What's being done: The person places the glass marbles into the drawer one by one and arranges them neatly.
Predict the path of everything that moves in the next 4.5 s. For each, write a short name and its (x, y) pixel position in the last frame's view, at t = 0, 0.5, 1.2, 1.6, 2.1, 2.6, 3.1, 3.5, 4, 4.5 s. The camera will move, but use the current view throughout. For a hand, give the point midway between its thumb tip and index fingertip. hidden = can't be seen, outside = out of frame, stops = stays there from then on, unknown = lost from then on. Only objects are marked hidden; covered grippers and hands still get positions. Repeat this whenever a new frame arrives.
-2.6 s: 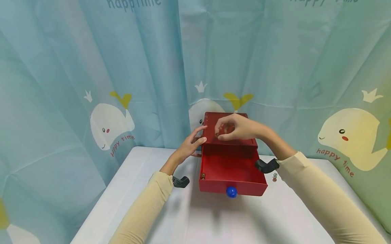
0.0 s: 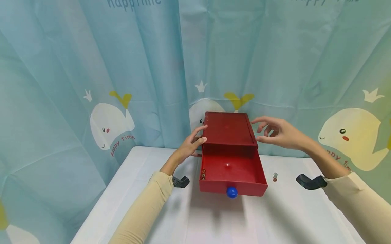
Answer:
right hand: (255, 133) (269, 139) (275, 158) (277, 169) (276, 179) stops

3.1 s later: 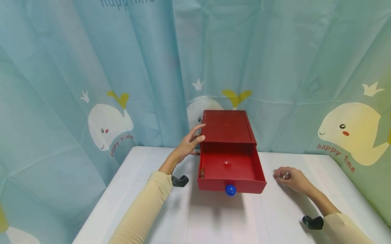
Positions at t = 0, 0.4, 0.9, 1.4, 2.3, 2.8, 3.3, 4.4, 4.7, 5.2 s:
red-swirled glass marble: (276, 177) (276, 177) (275, 178) (276, 175) (277, 160) (280, 148) (282, 142) (268, 135) (259, 132) (240, 131)
right hand: (276, 180) (275, 180) (276, 180) (277, 179) (279, 163) (282, 153) (285, 146) (271, 138) (262, 136) (242, 134)

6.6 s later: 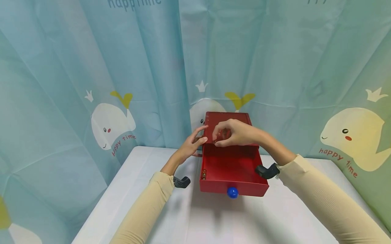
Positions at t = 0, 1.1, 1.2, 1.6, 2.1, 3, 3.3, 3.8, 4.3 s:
right hand: (216, 144) (217, 142) (218, 140) (229, 135) (246, 132) (269, 140) (273, 147) (274, 153) (274, 159)

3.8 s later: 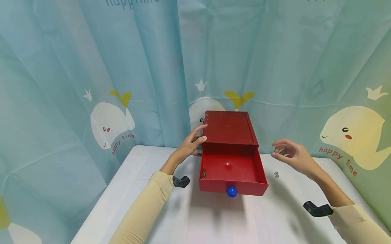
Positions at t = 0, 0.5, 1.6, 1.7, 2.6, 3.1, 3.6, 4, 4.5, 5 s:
clear glass marble: (277, 176) (277, 176) (277, 176) (277, 176) (277, 176) (277, 176) (278, 176) (280, 174) (285, 162) (287, 147)
right hand: (274, 152) (274, 158) (276, 173) (277, 175) (277, 178) (278, 179) (278, 179) (281, 177) (285, 165) (288, 150)

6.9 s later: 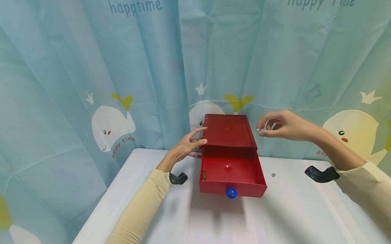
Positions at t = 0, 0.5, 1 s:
clear glass marble: (258, 130) (236, 135) (219, 140)
right hand: (260, 134) (238, 138) (221, 143)

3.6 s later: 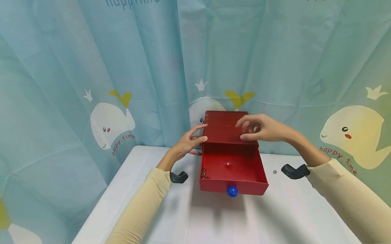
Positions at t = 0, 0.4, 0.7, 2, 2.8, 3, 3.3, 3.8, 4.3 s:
right hand: (240, 134) (256, 133) (262, 136) (274, 163) (274, 171) stops

